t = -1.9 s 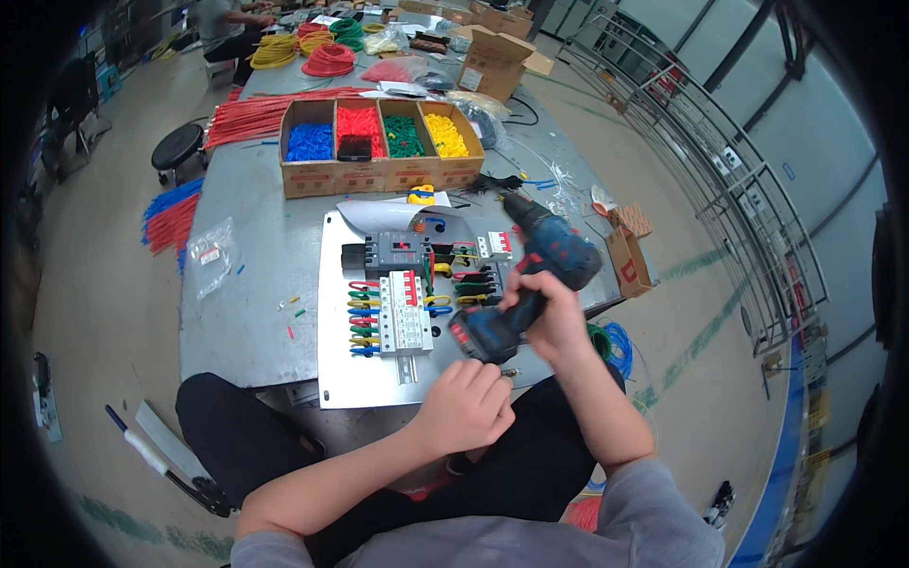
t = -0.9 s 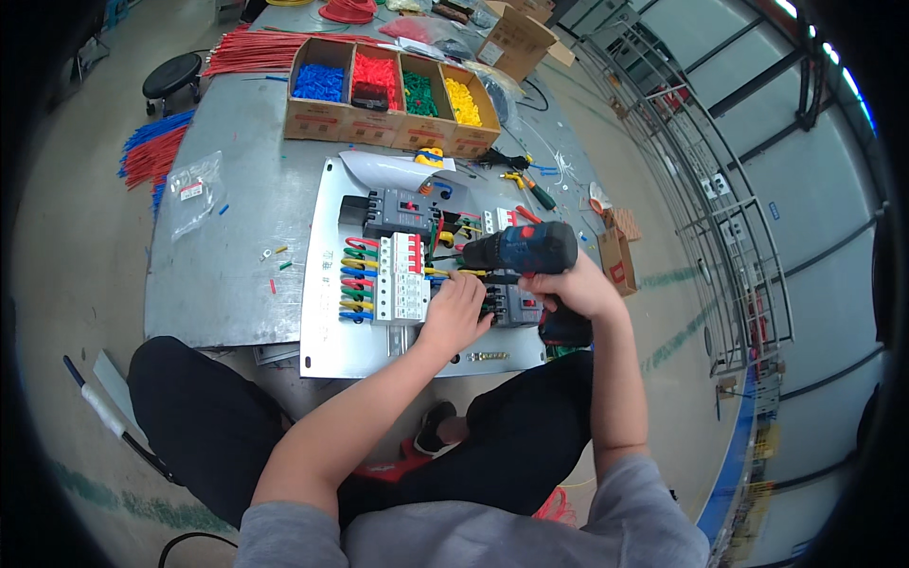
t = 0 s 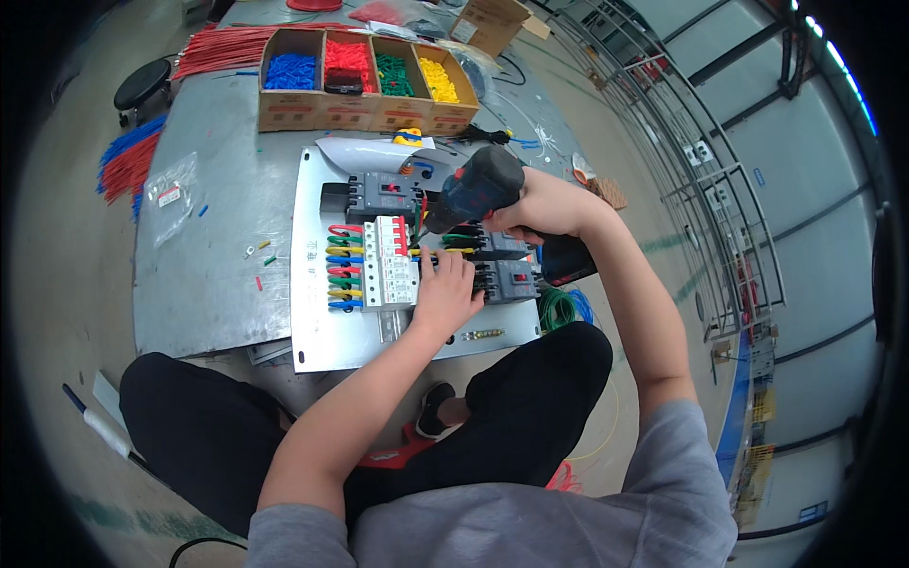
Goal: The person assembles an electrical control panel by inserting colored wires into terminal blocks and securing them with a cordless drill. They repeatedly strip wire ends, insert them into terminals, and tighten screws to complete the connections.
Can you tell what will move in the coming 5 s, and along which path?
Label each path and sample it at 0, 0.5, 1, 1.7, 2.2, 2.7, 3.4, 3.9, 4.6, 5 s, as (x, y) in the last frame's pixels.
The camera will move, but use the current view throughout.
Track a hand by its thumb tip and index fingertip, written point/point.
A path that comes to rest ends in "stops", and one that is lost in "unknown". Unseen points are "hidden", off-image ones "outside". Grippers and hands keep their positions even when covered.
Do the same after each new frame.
blue and black cordless drill: (479, 189) (464, 181) (459, 180) (482, 183) (505, 186) (503, 187) (491, 188) (484, 185) (530, 137) (284, 120)
left hand: (479, 293)/(459, 264) (477, 291)/(457, 264) (475, 291)/(458, 267) (468, 294)/(450, 261) (464, 291)/(444, 260) (464, 293)/(437, 251) (460, 293)/(436, 251) (458, 295)/(435, 253) (411, 386)/(421, 343) (410, 383)/(421, 348)
right hand: (488, 226)/(495, 223) (473, 225)/(481, 217) (473, 221)/(480, 212) (448, 224)/(475, 221) (456, 220)/(476, 216) (459, 217)/(481, 217) (462, 219)/(482, 220) (459, 220)/(481, 217) (504, 187)/(494, 169) (265, 211)/(267, 156)

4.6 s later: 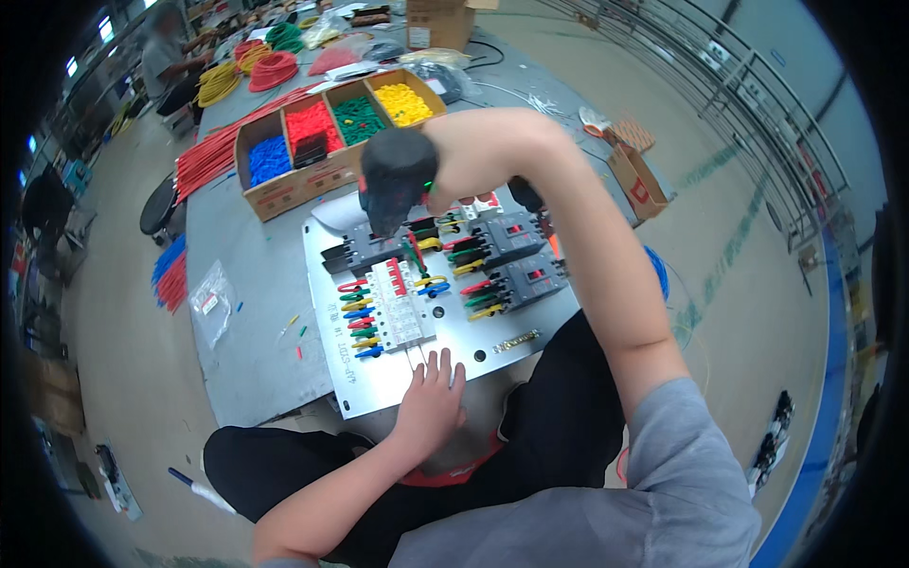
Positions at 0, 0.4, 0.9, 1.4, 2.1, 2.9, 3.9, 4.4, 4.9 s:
blue and black cordless drill: (396, 175) (217, 261) (220, 277) stops
left hand: (458, 407)/(457, 365) (457, 404)/(459, 369) (457, 386)/(463, 360) (465, 393)/(468, 364) (465, 379)/(467, 360) (481, 379)/(483, 358) (470, 385)/(465, 367) stops
right hand: (441, 210)/(433, 192) (257, 312)/(246, 267) (230, 303)/(235, 265) (428, 262)/(445, 268) (428, 280)/(451, 280) (438, 282)/(457, 274) (441, 277)/(437, 275) (452, 273)/(436, 269) (445, 284)/(434, 275)

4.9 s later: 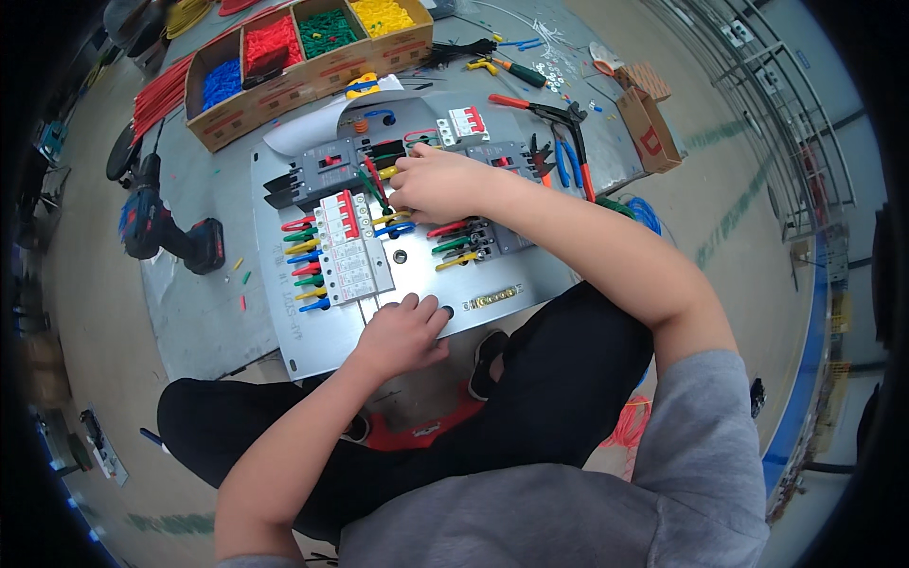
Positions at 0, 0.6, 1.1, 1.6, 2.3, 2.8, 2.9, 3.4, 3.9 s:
left hand: (442, 341)/(435, 319) (444, 339)/(437, 321) (443, 337)/(439, 317) (442, 346)/(442, 319) (445, 350)/(432, 344) (448, 350)/(446, 325) (448, 348)/(445, 322) (446, 331)/(437, 311) (449, 329)/(437, 311)
right hand: (418, 220)/(406, 209) (423, 217)/(407, 215) (425, 216)/(408, 216) (429, 223)/(414, 215) (458, 186)/(453, 163) (461, 178)/(454, 163) (461, 176)/(455, 161) (406, 198)/(398, 189) (377, 182)/(392, 180)

